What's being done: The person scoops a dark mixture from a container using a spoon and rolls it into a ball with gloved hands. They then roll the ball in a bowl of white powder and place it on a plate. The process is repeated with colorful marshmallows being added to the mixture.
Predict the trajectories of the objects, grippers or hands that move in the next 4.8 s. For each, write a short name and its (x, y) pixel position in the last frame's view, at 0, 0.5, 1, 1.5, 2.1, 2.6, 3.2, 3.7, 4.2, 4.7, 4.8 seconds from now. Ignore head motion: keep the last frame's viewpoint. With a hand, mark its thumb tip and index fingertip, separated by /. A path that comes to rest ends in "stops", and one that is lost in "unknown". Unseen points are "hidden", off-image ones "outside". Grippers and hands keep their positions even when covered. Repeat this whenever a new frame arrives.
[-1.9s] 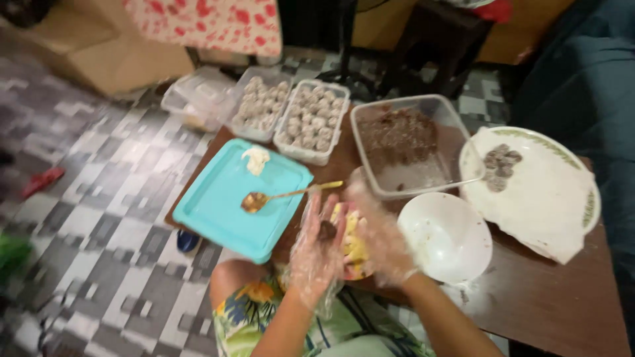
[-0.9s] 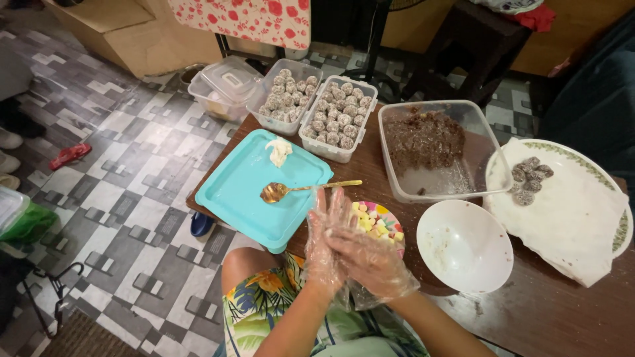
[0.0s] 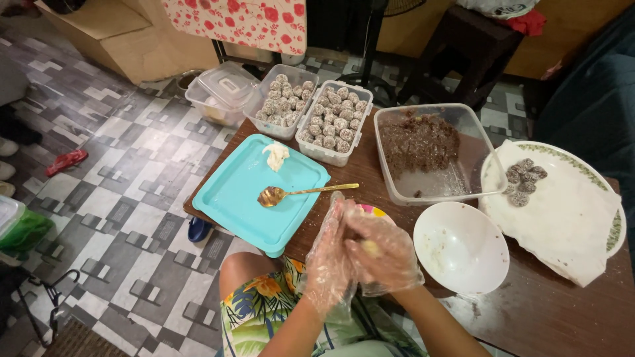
left hand: (338, 218)/(342, 194) (360, 242)/(351, 225) (364, 250)/(350, 225) (357, 241)/(350, 225) (356, 242)/(349, 222) (353, 238)/(346, 220) (345, 233)/(341, 218) (357, 245)/(349, 221) (355, 245)/(348, 230) (355, 242)/(350, 232) (353, 241)/(344, 225)
right hand: (349, 242)/(350, 221) (359, 240)/(355, 220) (367, 237)/(351, 224) (365, 233)/(355, 219) (360, 238)/(364, 222) (360, 242)/(361, 222) (355, 242)/(356, 223) (358, 246)/(360, 224) (365, 237)/(363, 220) (364, 234)/(363, 230) (363, 238)/(360, 226)

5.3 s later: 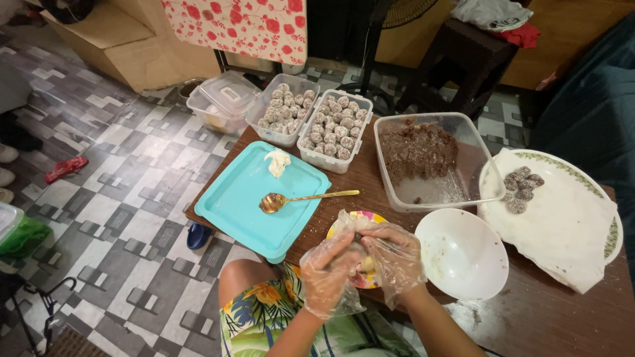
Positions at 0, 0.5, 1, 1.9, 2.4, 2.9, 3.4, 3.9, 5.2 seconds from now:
left hand: (358, 252)/(351, 235) (348, 245)/(352, 236) (353, 250)/(346, 231) (352, 251)/(349, 241) (358, 252)/(349, 243) (351, 248)/(347, 240) stops
right hand: (363, 243)/(362, 233) (355, 255)/(361, 236) (365, 250)/(363, 238) (369, 238)/(364, 231) (366, 245)/(364, 235) (361, 248)/(364, 238) (364, 246)/(364, 236) (356, 253)/(359, 230) (362, 247)/(362, 233)

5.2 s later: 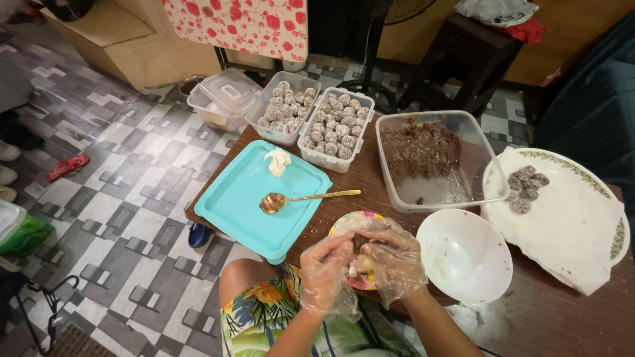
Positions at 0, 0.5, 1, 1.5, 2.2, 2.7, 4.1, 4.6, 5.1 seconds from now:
dark chocolate mixture ball: (360, 242) (359, 241) (360, 241) (380, 245) hidden hidden (369, 258) hidden hidden
left hand: (353, 248)/(352, 234) (354, 251)/(351, 233) (357, 254)/(353, 231) (361, 253)/(364, 234) (397, 240)/(414, 227) (365, 225)/(399, 221) (366, 228)/(373, 213) (361, 206)/(382, 205) (348, 226)/(368, 205)
right hand: (363, 248)/(363, 234) (384, 260)/(373, 245) (352, 260)/(364, 234) (379, 256)/(385, 233) (420, 260)/(411, 233) (383, 280)/(380, 236) (387, 266)/(387, 223) (387, 266)/(378, 219) (384, 256)/(385, 226)

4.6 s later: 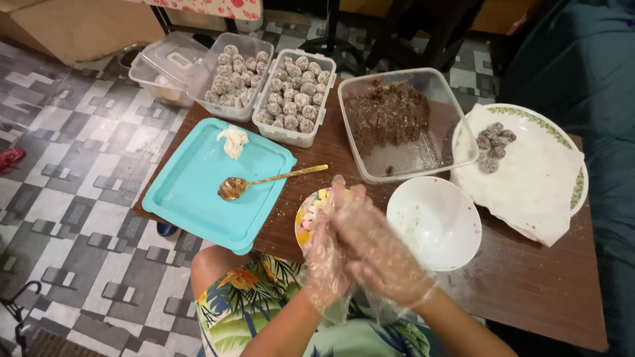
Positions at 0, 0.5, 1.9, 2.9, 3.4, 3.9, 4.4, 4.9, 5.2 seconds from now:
left hand: (331, 190)/(355, 183) (320, 211)/(340, 185) (316, 212)/(335, 190) (325, 215)/(345, 203) (314, 210)/(327, 183) (323, 213)/(345, 188) (315, 208)/(339, 182) (330, 229)/(337, 220) (311, 221)/(332, 208)
right hand: (363, 253)/(350, 203) (359, 244)/(356, 216) (360, 238)/(353, 210) (355, 245)/(337, 223) (356, 240)/(347, 214) (348, 249)/(354, 223) (343, 243)/(333, 225) (341, 256)/(321, 232) (340, 248)/(332, 241)

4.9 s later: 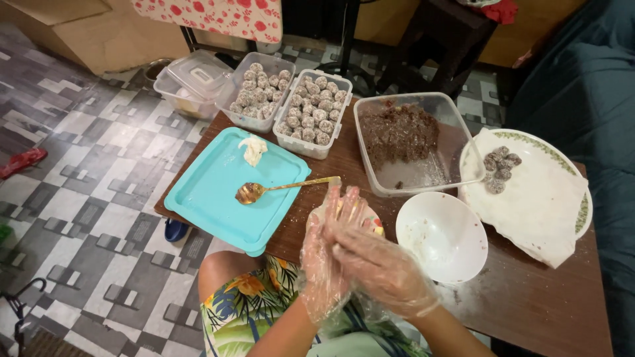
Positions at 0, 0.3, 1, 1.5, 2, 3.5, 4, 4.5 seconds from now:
dark chocolate mixture ball: hidden hidden hidden hidden (342, 238) hidden (457, 212) (420, 218)
left hand: (340, 232)/(347, 225) (322, 223)/(343, 212) (333, 218)/(347, 205) (325, 217)/(344, 204) (327, 217)/(342, 192) (350, 222)/(354, 209) (336, 216)/(343, 190) (406, 248)/(402, 213)
right hand: (351, 255)/(333, 233) (350, 249)/(343, 242) (365, 269)/(350, 219) (349, 264)/(346, 241) (361, 253)/(348, 227) (368, 254)/(355, 230) (438, 220)/(445, 207) (436, 221)/(426, 213)

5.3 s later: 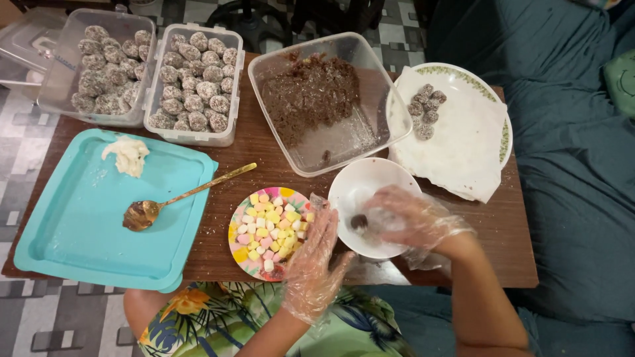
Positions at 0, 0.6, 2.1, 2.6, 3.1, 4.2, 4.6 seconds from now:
right hand: (375, 239)/(360, 209) (380, 239)/(359, 235) (397, 224)/(379, 210) (380, 223)/(372, 228) (383, 234)/(375, 233) (360, 235)/(350, 210) (370, 228)/(364, 222)

